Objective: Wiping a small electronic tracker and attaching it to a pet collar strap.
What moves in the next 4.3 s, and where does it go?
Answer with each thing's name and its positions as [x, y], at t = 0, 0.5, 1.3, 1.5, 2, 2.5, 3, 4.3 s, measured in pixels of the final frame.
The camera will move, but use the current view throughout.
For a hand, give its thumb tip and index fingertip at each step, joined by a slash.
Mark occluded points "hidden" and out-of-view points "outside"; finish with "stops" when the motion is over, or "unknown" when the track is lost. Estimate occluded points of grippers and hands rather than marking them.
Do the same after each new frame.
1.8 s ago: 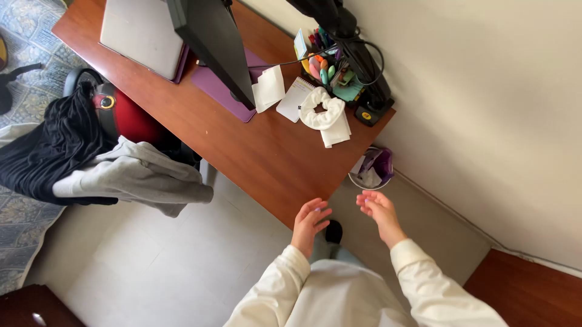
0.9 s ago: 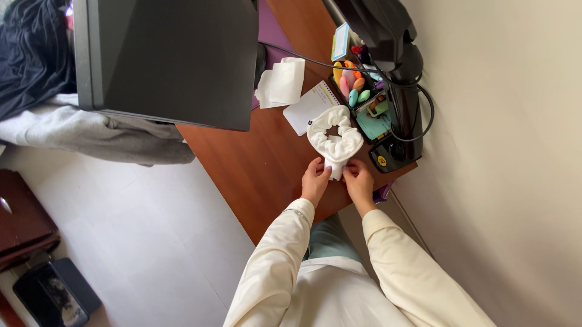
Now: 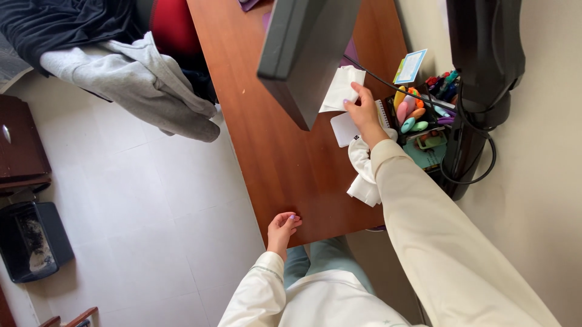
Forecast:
white paper tissue: [343, 89] [334, 192] [365, 232] [355, 239] [347, 242] [336, 233] [329, 222] [321, 207]
left hand: [292, 217]/[293, 214] [313, 219]/[310, 195] [332, 291]/[336, 293] [328, 302]/[324, 302] [289, 277]/[287, 274] [318, 289]/[319, 264] [325, 264]/[329, 261] [298, 242]/[300, 244]
right hand: [345, 104]/[351, 85] [346, 207]/[355, 190] [377, 257]/[374, 237] [376, 256]/[365, 233] [391, 261]/[402, 218] [350, 271]/[374, 254] [343, 267]/[341, 261] [323, 253]/[316, 255]

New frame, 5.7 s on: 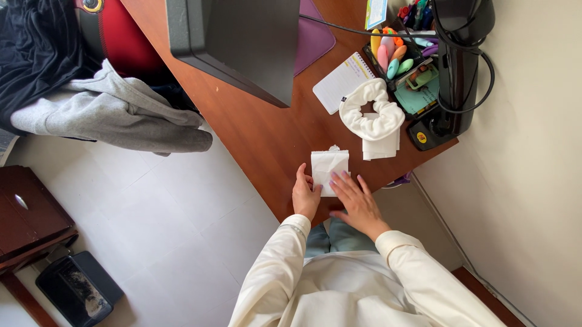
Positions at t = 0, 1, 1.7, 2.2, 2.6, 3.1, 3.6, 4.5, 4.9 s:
white paper tissue: [328, 171] [338, 186] [342, 185] [334, 181] [331, 180] [338, 167] [339, 166] [338, 157] [335, 155]
folded white paper tissue: [381, 144] [381, 144] [381, 144] [381, 141] [376, 147] [366, 178] [362, 173] [338, 150] [334, 148]
left hand: [320, 189]/[303, 165] [332, 203]/[327, 193] [336, 194]/[332, 176] [330, 187]/[321, 179] [332, 182]/[324, 177] [338, 169]/[343, 168] [355, 183]/[347, 164] [324, 164]/[325, 156] [321, 160]/[321, 152]
right hand: [331, 215]/[329, 182] [352, 194]/[349, 189] [344, 186]/[351, 176] [381, 139]/[404, 130] [374, 149]/[384, 151] [365, 184]/[370, 176] [357, 176]/[364, 171] [407, 87]/[412, 80] [398, 105]/[402, 95]

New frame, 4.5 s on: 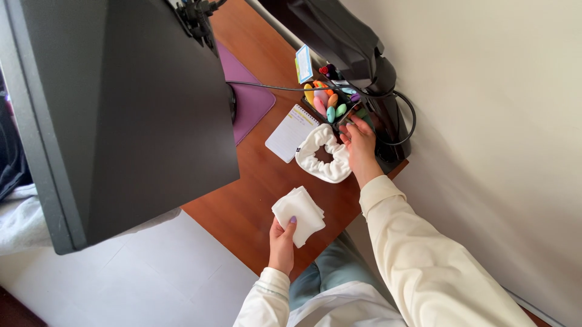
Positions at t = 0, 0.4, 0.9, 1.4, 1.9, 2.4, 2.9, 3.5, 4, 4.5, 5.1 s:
white paper tissue: [304, 209] [300, 209] [291, 210] [332, 169] [352, 134] [349, 113] [351, 115] [347, 110] [348, 129] stops
folded white paper tissue: [297, 216] [294, 215] [286, 215] [328, 169] [351, 136] [348, 114] [350, 116] [347, 111] [348, 129] stops
white scrunchie: [324, 154] [324, 154] [324, 154] [324, 154] [324, 154] [324, 154] [316, 158] [260, 187] [258, 199] stops
tracker in green holder: [351, 120] [352, 131] [317, 201] [312, 206] [312, 206] [312, 206] [312, 206] [312, 206] [309, 205] [311, 208] [314, 207]
orange pet collar strap: [347, 118] [344, 133] [313, 205] [318, 218] [318, 218] [318, 218] [318, 218] [318, 218] [310, 207] [318, 206] [324, 203]
left hand: [292, 219]/[292, 209] [288, 217]/[286, 208] [283, 215]/[276, 204] [322, 169]/[309, 154] [345, 137]/[340, 126] [331, 131]/[334, 124] [322, 180]/[325, 161] [262, 201]/[266, 191] [301, 231]/[300, 213] [309, 213]/[305, 205] [323, 210]/[315, 205]
right hand: [349, 126]/[351, 117] [343, 150]/[345, 140] [319, 211]/[320, 207] [332, 203]/[331, 198] [352, 172]/[354, 165] [338, 140]/[340, 127] [339, 138]/[341, 117] [324, 139]/[342, 116] [307, 217]/[316, 200] [315, 210]/[320, 204] [332, 205]/[335, 198]

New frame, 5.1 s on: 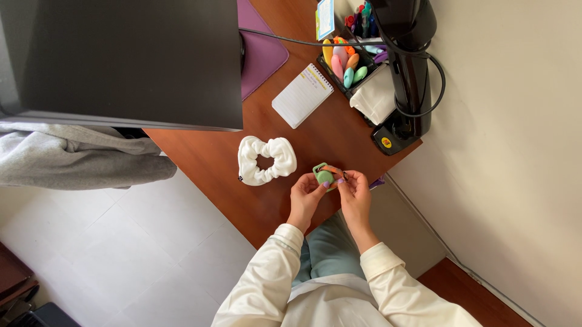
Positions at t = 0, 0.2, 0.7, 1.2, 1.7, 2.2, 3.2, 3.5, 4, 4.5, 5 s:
tracker in green holder: [324, 176] [330, 178] [323, 168] [342, 164] [352, 134] [357, 129] [314, 303] [308, 318] outside outside outside
orange pet collar strap: [335, 174] [340, 176] [341, 171] [355, 168] [369, 143] [363, 146] [319, 279] [310, 294] outside outside outside
left hand: [331, 183]/[323, 178] [335, 185]/[330, 181] [321, 171]/[322, 169] [338, 169]/[337, 164] [352, 145]/[345, 135] [357, 142]/[348, 123] [315, 272]/[301, 230] [313, 274]/[298, 245] [320, 297]/[318, 272] [317, 322]/[305, 317] outside
right hand: [341, 179]/[345, 173] [342, 172]/[342, 169] [349, 171]/[347, 174] [365, 156]/[362, 155] [377, 156]/[368, 154] [368, 146]/[387, 124] [336, 249]/[338, 262] [339, 269]/[337, 238] [318, 284]/[322, 270] [315, 319]/[321, 300] [326, 323]/outside

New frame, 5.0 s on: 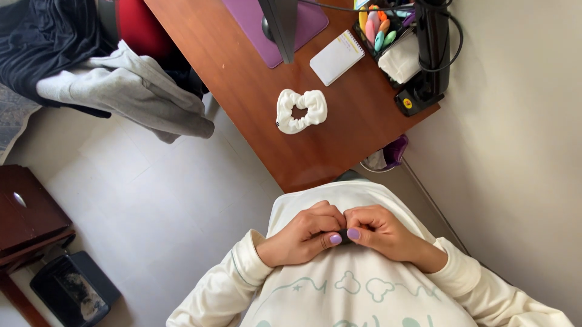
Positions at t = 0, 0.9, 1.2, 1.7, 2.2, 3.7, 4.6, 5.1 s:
tracker in green holder: [338, 199] [329, 223] [334, 217] [322, 200] [327, 176] [312, 173] [327, 185] [319, 178]
orange pet collar strap: [344, 235] [354, 229] [354, 217] [339, 170] [342, 169] [354, 199] [401, 171] [355, 185]
left hand: [344, 236]/[333, 244] [335, 239]/[329, 220] [335, 224]/[335, 213] [333, 214]/[325, 205] [332, 184]/[324, 185] [318, 180]/[308, 176] [326, 194]/[321, 176] [312, 186]/[311, 166]
right hand: [347, 231]/[358, 244] [394, 222]/[379, 224] [407, 200]/[390, 203] [385, 169]/[394, 131] [338, 192]/[344, 189] [372, 224]/[372, 223] [382, 187]/[382, 176] [361, 186]/[352, 191]

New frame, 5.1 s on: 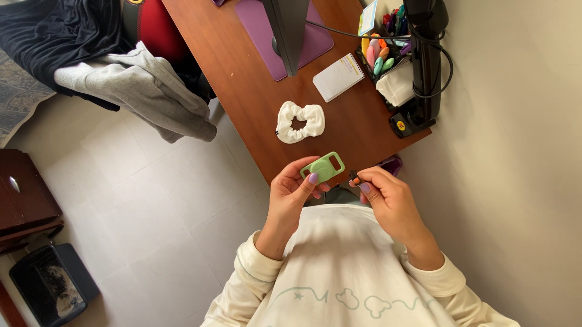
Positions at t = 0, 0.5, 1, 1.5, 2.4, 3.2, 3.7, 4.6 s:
tracker in green holder: [323, 168] [317, 169] [324, 164] [324, 165] [333, 175] [331, 175] [325, 171] [328, 176]
orange pet collar strap: [356, 178] [343, 189] [347, 179] [352, 175] [348, 163] [349, 166] [350, 173] [374, 184]
left hand: [316, 175]/[316, 157] [306, 163]/[306, 158] [328, 174]/[317, 154] [330, 173]/[318, 161] [343, 182]/[324, 177] [342, 183]/[336, 171] [329, 177]/[325, 159] [328, 179]/[328, 162]
right hand: [362, 180]/[352, 184] [347, 195]/[342, 197] [347, 182]/[345, 187] [350, 179]/[354, 173] [348, 163]/[351, 164] [344, 177]/[348, 171] [354, 182]/[361, 177] [399, 184]/[408, 175]

